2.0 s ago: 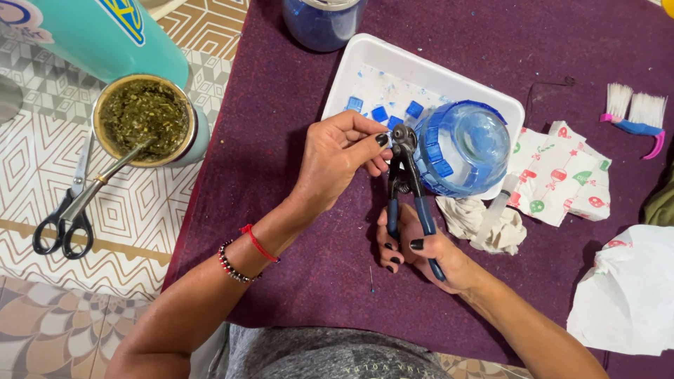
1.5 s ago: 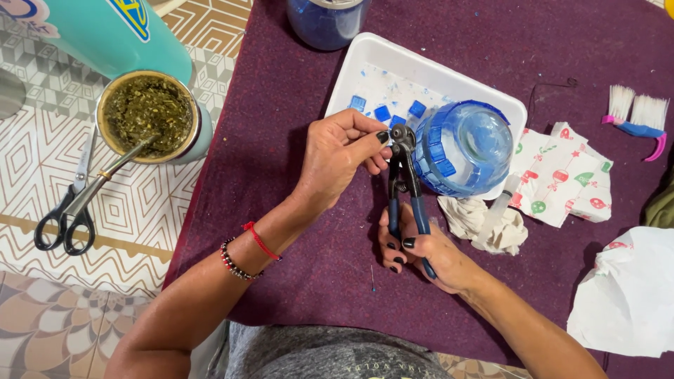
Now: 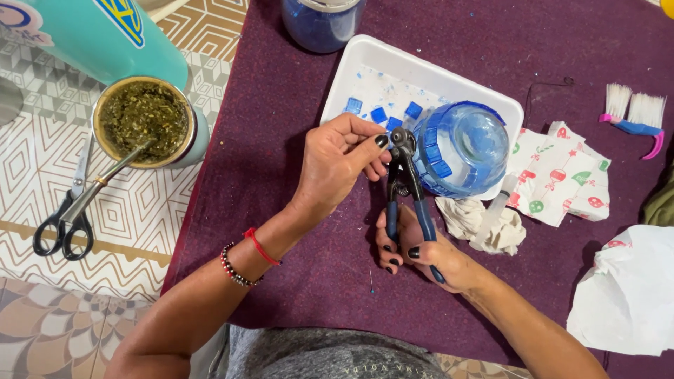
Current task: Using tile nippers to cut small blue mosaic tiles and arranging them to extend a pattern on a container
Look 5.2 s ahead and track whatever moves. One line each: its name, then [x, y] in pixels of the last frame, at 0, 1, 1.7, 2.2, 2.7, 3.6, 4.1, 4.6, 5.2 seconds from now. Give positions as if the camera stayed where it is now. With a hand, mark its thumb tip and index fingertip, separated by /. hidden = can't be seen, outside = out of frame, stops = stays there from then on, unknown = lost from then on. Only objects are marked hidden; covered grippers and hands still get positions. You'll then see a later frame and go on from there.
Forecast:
small blue mosaic tile: [389, 140] [366, 102] [373, 115] [377, 116] [378, 116] [384, 124] [384, 132] stops
left hand: [384, 140]/[385, 134] [366, 115]/[364, 97] [371, 115]/[370, 108] [381, 125]/[375, 102] [377, 123]/[377, 108] [380, 127]/[382, 118] [379, 131]/[380, 125] stops

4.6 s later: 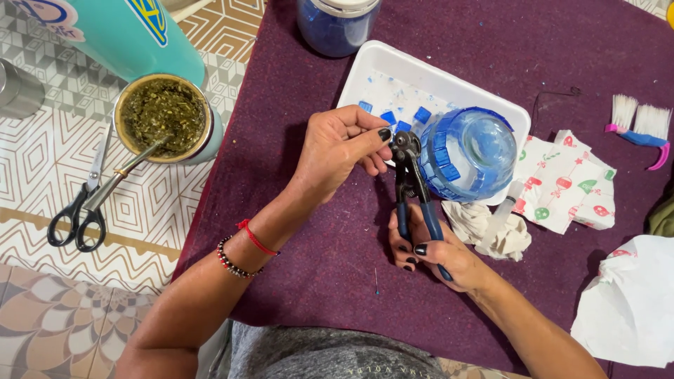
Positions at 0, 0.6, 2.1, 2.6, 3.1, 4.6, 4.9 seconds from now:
right hand: [416, 252]/[389, 231] [417, 254]/[390, 233] [412, 254]/[411, 249] [411, 261]/[414, 256] [418, 257]/[384, 229] [408, 251]/[396, 246] [412, 253]/[386, 233]

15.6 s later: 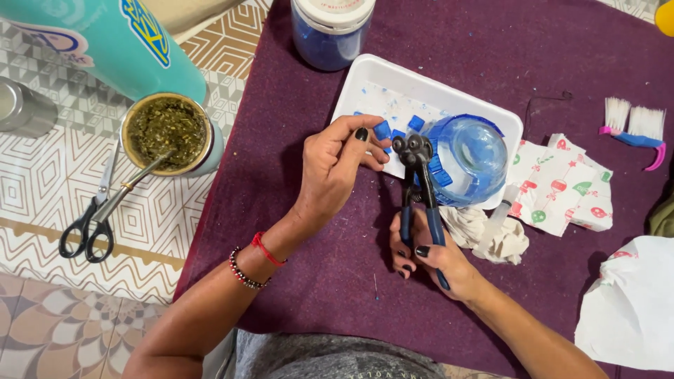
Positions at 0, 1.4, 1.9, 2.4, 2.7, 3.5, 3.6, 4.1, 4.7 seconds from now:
tile nippers with dark blue handles: [419, 197] [383, 225] [366, 241] stops
small blue mosaic tile: [365, 134] [431, 201] [445, 207] [449, 195] [455, 191] [465, 189] [465, 189] [464, 190] [456, 199]
left hand: [365, 133]/[381, 124] [423, 203]/[430, 193] [430, 203]/[440, 185] [425, 195]/[441, 168] [426, 195]/[444, 170] [431, 198]/[468, 184] [433, 200]/[467, 185] [430, 198]/[458, 181] [439, 207]/[460, 195]
right hand: [415, 254]/[388, 228] [380, 271]/[395, 245] [445, 216]/[448, 212] [466, 191]/[467, 190] [461, 190]/[471, 183] [461, 193]/[469, 184] [456, 194]/[471, 182] [461, 198]/[477, 181] [457, 203]/[459, 197]

